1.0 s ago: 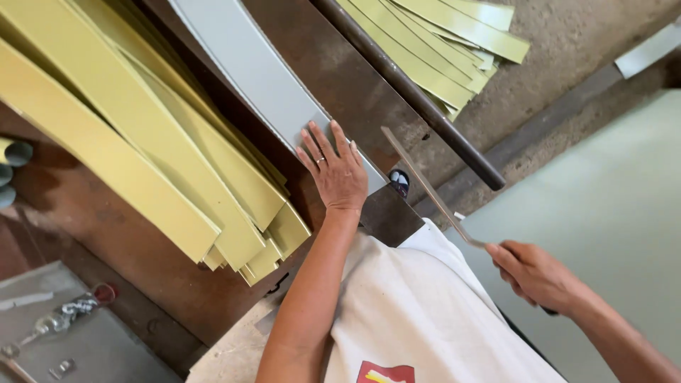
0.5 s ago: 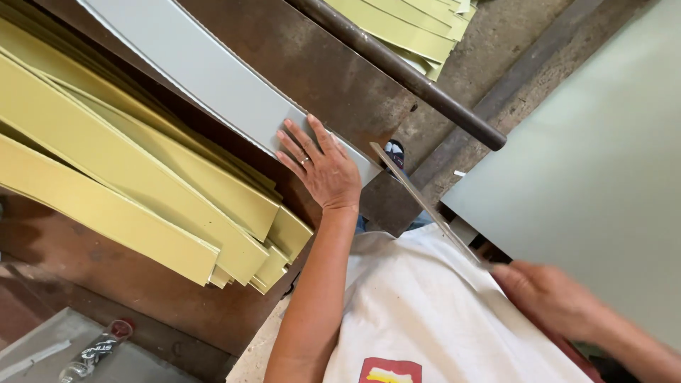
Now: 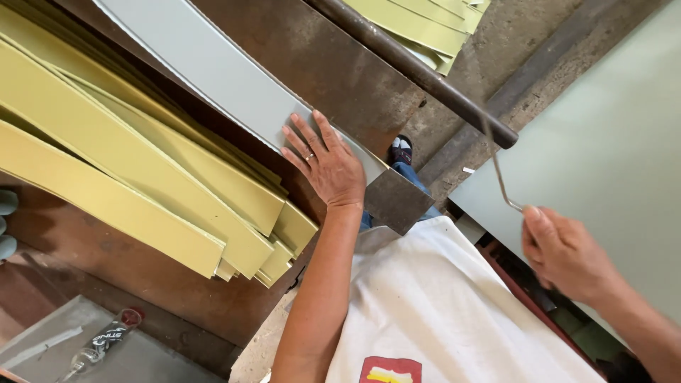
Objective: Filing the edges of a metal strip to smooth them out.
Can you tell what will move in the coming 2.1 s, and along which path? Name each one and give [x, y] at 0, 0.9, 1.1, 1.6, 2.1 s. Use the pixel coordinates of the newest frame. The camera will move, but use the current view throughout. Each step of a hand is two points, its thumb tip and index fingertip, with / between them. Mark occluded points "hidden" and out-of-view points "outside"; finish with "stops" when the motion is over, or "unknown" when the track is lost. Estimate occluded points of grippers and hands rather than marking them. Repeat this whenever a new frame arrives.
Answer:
flat metal file with black handle: [503, 191] [436, 190] [476, 153] [501, 127] [427, 179]
left hand: [337, 138]/[314, 112] [332, 131]/[309, 109] [333, 127]/[303, 107] [330, 122]/[304, 101] [331, 121]/[307, 97]
right hand: [529, 230]/[532, 257] [472, 214]/[485, 230] [507, 196]/[541, 221] [511, 134]/[525, 176] [467, 181]/[495, 211]

